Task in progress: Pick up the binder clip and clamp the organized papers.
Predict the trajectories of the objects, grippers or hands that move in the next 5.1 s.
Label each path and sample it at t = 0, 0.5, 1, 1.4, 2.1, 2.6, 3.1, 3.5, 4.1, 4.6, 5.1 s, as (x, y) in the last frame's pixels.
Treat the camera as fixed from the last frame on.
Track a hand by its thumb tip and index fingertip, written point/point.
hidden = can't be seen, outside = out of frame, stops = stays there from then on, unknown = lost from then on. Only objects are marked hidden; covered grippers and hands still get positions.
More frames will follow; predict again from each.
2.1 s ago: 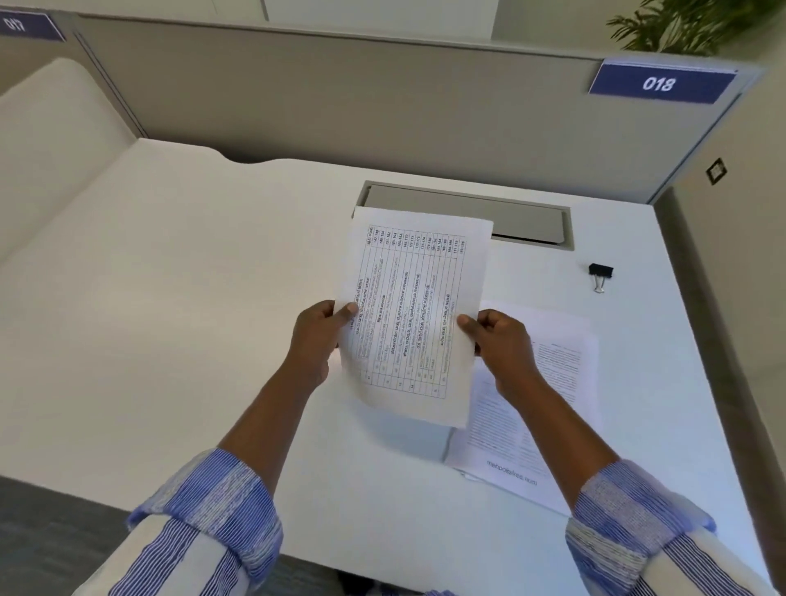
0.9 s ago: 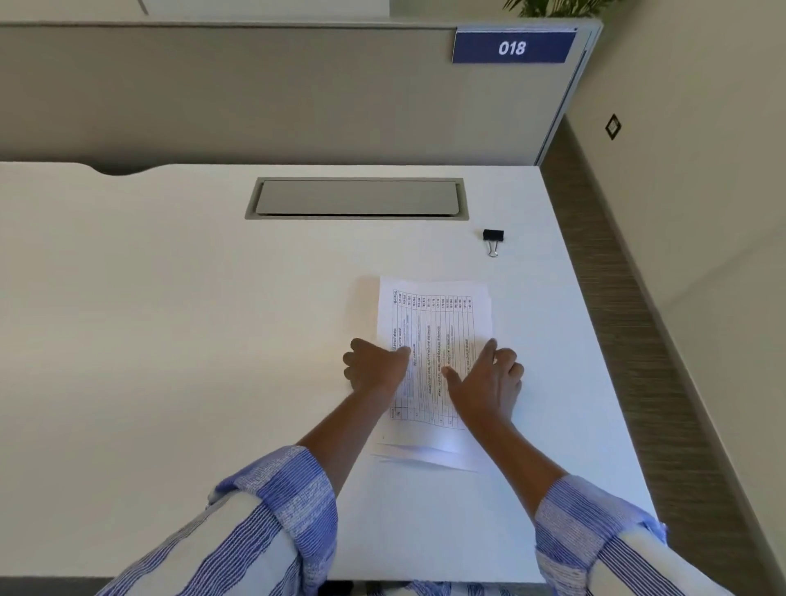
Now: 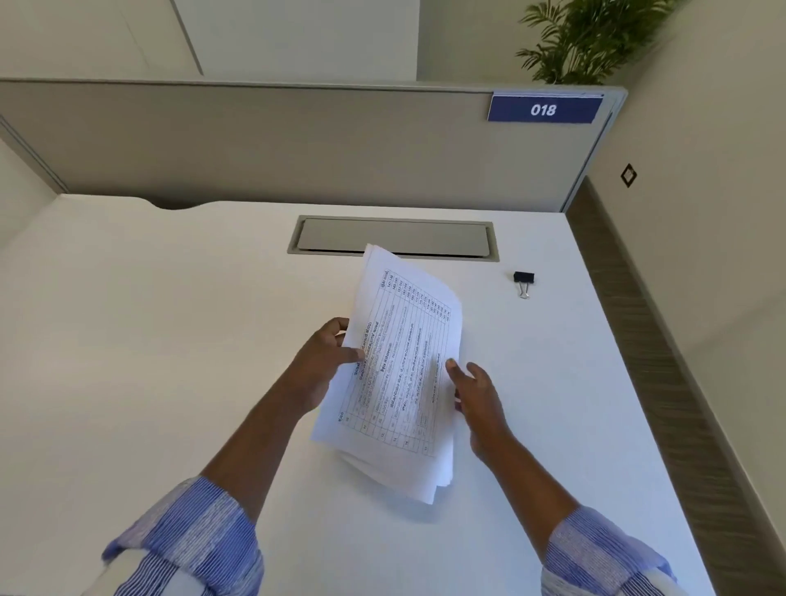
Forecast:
stack of printed papers: (397, 369) (318, 301) (314, 298) (315, 314) (302, 327) (303, 328) (320, 339) (322, 340) (335, 334) (322, 371) (356, 398)
left hand: (363, 359)/(364, 334) (266, 323)/(263, 303) (265, 330)/(256, 303) (258, 320)/(247, 308) (264, 273)/(267, 238) (204, 300)/(210, 298) (223, 339)/(223, 323) (234, 346)/(235, 322) (254, 363)/(254, 339) (252, 324)/(256, 322) (287, 314)/(300, 310)
right hand: (446, 362)/(455, 365) (386, 314)/(378, 300) (363, 329)/(354, 304) (373, 314)/(374, 308) (351, 282)/(348, 271) (411, 330)/(401, 319) (410, 344)/(402, 328) (405, 346)/(399, 324) (406, 358)/(405, 337) (424, 356)/(447, 342) (396, 363)/(395, 358)

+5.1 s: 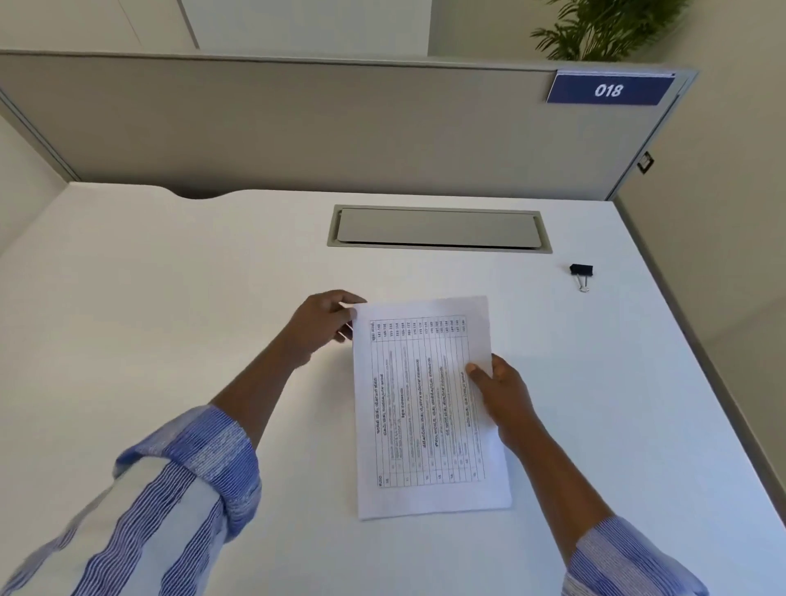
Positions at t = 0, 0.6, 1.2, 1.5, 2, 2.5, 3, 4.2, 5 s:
stack of printed papers: (427, 403) (432, 418) (430, 426) stops
black binder clip: (581, 272) (581, 272) (581, 272) (581, 272) (580, 266) (546, 294) (500, 333) (501, 338) (496, 333)
left hand: (350, 314)/(364, 309) (356, 324)/(373, 321) (352, 337)/(355, 321) (355, 336)/(353, 312) (356, 336)/(354, 310) (355, 335)/(353, 312) (391, 320)/(394, 315) (456, 350)/(470, 352) (470, 341)/(476, 348)
right hand: (470, 365)/(466, 359) (475, 378)/(469, 374) (506, 383)/(518, 372) (534, 342)/(551, 323) (576, 281)/(583, 255) (542, 292)/(545, 290) (503, 331)/(504, 331) (495, 335)/(489, 321) (474, 351)/(484, 304)

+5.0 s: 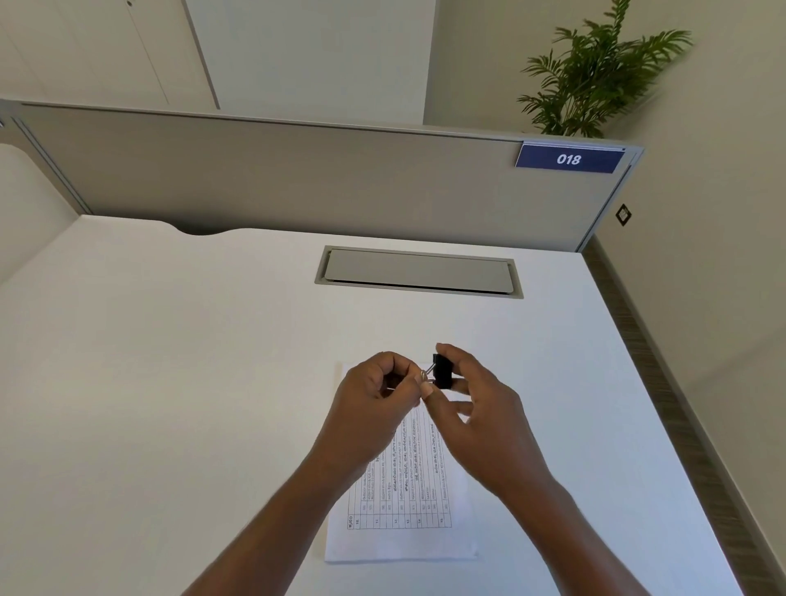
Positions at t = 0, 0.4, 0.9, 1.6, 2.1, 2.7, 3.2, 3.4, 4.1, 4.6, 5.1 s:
stack of printed papers: (400, 467) (400, 467) (400, 467) (400, 467) (400, 467) (400, 467) (400, 467) (400, 467) (397, 456) (389, 458) (369, 465)
black binder clip: (442, 371) (437, 377) (435, 386) (429, 383) (419, 395) (433, 425) (434, 426) (433, 426) (433, 428) (434, 415) (427, 374)
left hand: (420, 378)/(425, 384) (419, 383)/(429, 383) (400, 374)/(409, 382) (411, 387)/(430, 374) (409, 407)/(419, 405) (374, 404)/(356, 368) (372, 409)/(355, 358) (373, 407)/(355, 359) (339, 375)/(343, 371) (340, 380)/(342, 378) (391, 364)/(391, 371)
right hand: (424, 386)/(437, 345) (424, 393)/(430, 352) (446, 374)/(437, 367) (440, 372)/(440, 389) (429, 399)/(423, 404) (442, 431)/(431, 439) (442, 432)/(432, 439) (442, 432)/(432, 441) (441, 433)/(432, 441) (438, 420)/(442, 421) (432, 378)/(444, 374)

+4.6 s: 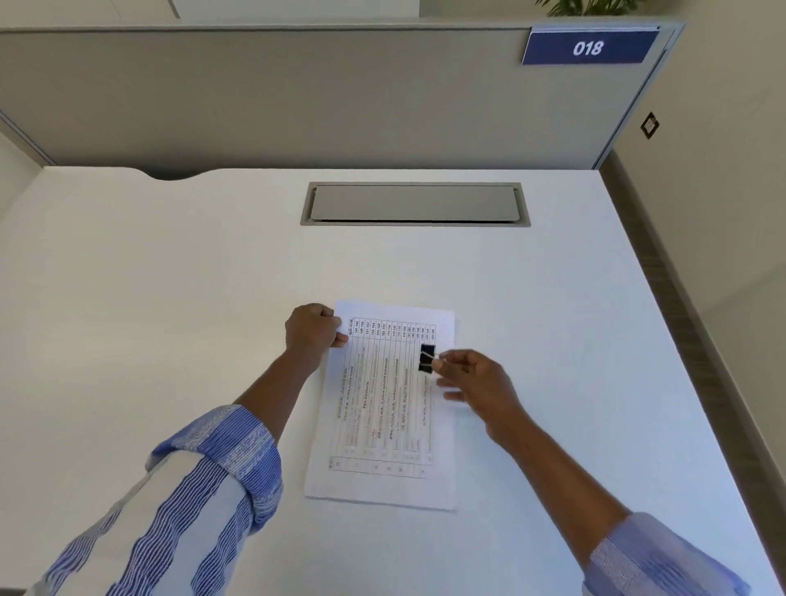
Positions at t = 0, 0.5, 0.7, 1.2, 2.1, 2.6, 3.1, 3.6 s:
stack of printed papers: (387, 401) (362, 411) (364, 409) (367, 398) (373, 360) (330, 317) (266, 296) (258, 286)
black binder clip: (427, 358) (419, 314) (420, 316) (420, 321) (350, 262) (303, 238) (240, 232) (237, 221)
left hand: (332, 326)/(333, 324) (382, 306)/(383, 314) (391, 308)/(392, 313) (402, 306)/(402, 311) (330, 272)/(330, 280) (283, 338)/(284, 336) (222, 326)/(224, 317) (228, 314)/(205, 296)
right hand: (434, 361)/(439, 362) (426, 319)/(439, 314) (429, 317)/(441, 316) (428, 321)/(436, 317) (419, 384)/(413, 371) (384, 323)/(377, 316) (328, 296)/(335, 282) (318, 290)/(334, 284)

